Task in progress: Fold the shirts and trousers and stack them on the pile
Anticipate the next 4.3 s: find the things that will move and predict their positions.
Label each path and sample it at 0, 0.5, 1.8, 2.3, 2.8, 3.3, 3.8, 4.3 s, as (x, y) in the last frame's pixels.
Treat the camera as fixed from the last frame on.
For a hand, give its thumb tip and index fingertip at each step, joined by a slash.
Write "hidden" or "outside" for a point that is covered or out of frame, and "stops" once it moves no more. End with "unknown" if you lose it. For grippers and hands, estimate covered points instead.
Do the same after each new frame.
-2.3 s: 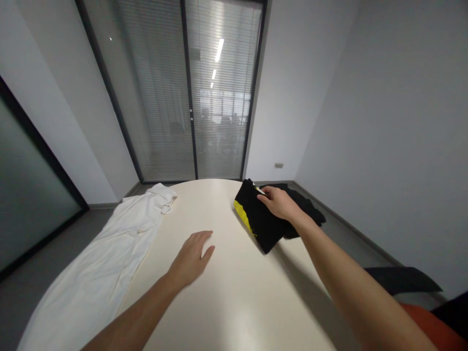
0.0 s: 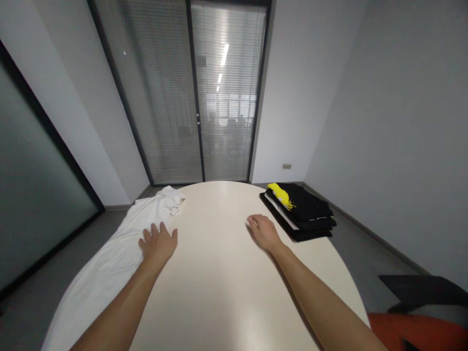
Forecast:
white T-shirt: (121, 259) (167, 263) (183, 261) (180, 265) (189, 268) (197, 271) (200, 272) (210, 269)
left hand: (175, 229)/(163, 225) (212, 243)/(208, 235) (159, 214)/(162, 214) unknown
right hand: (250, 219)/(249, 221) (248, 222)/(247, 222) (227, 251)/(225, 254) (249, 253)/(244, 253) (266, 233)/(266, 234) (238, 299)/(221, 250) (247, 285)/(230, 240) (255, 281)/(238, 236)

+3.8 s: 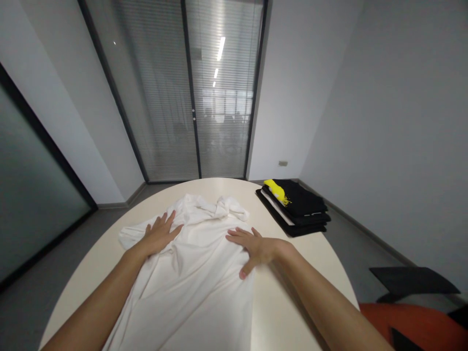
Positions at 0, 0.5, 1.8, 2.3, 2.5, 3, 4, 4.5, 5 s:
white T-shirt: (194, 270) (204, 267) (210, 271) (207, 271) (208, 271) (208, 269) (208, 261) (209, 262) (210, 257)
left hand: (181, 225)/(173, 212) (180, 222)/(175, 210) (179, 231)/(174, 221) (174, 224)/(171, 215) (166, 220)/(163, 213) (197, 234)/(199, 222) (192, 231)/(196, 222) (180, 215)/(179, 207) (137, 203)/(134, 196)
right hand: (241, 282)/(225, 237) (250, 277)/(233, 232) (230, 246)/(244, 246) (230, 238)/(230, 215) (229, 238)/(228, 219) (214, 217)/(227, 203) (212, 219)/(221, 207) (213, 227)/(218, 210) (215, 229)/(217, 211)

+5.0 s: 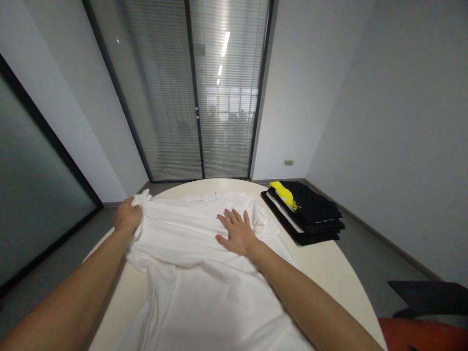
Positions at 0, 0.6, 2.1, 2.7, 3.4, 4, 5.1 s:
white T-shirt: (212, 265) (213, 264) (216, 263) (216, 245) (215, 253) (211, 258) (209, 269)
left hand: (137, 207)/(134, 199) (194, 215)/(189, 206) (203, 229)/(192, 216) (203, 212)/(194, 203) (193, 239)/(181, 224) (172, 239)/(172, 223) (176, 278)/(172, 237)
right hand: (217, 236)/(219, 216) (213, 235)/(222, 210) (223, 232)/(233, 216) (224, 211)/(230, 203) (237, 220)/(233, 220) (244, 268)/(240, 254) (230, 256)/(225, 246)

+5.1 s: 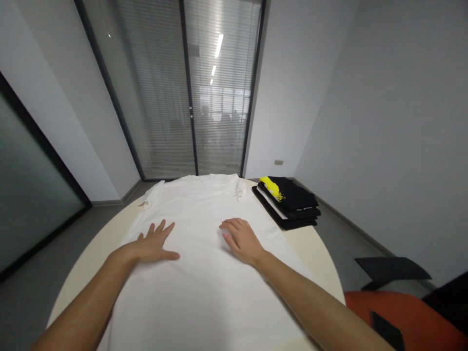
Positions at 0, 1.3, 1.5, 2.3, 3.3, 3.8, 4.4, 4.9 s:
white T-shirt: (205, 255) (207, 255) (207, 255) (207, 255) (207, 255) (208, 249) stops
left hand: (177, 257)/(172, 224) (194, 227)/(182, 215) (197, 221)/(188, 209) (199, 233)/(190, 220) (206, 215)/(202, 204) (210, 215)/(205, 204) unknown

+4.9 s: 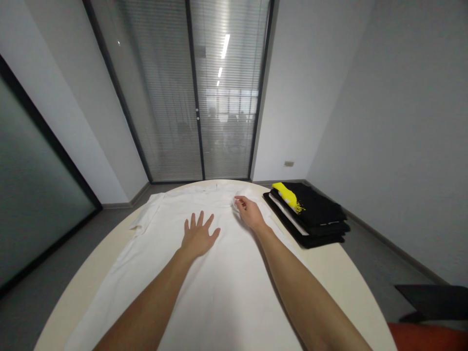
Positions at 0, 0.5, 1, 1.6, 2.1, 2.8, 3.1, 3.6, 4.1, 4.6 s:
right hand: (238, 201)/(236, 197) (246, 209)/(245, 210) (256, 205)/(255, 197) (238, 211)/(243, 203) (236, 213)/(244, 204) (214, 206)/(218, 198) (213, 209)/(214, 203) (209, 214)/(209, 208) stops

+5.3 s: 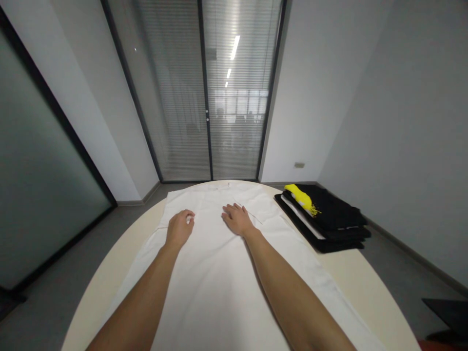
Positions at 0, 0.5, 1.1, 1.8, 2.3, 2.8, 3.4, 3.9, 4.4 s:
white T-shirt: (226, 265) (226, 266) (226, 266) (227, 268) (226, 270) (225, 273) (231, 276) (232, 278) (239, 279)
left hand: (191, 219)/(194, 215) (197, 219)/(195, 210) (203, 222)/(198, 211) (165, 218)/(162, 212) (165, 221)/(161, 220) (160, 223)/(158, 229) (197, 233)/(197, 220) (169, 277)/(164, 276) (180, 305)/(197, 275)
right hand: (223, 214)/(223, 209) (230, 209)/(236, 200) (230, 210)/(234, 207) (229, 213)/(233, 207) (207, 232)/(205, 220) (186, 236)/(187, 224) (204, 217)/(201, 208) (200, 228)/(192, 223) (203, 227)/(195, 223)

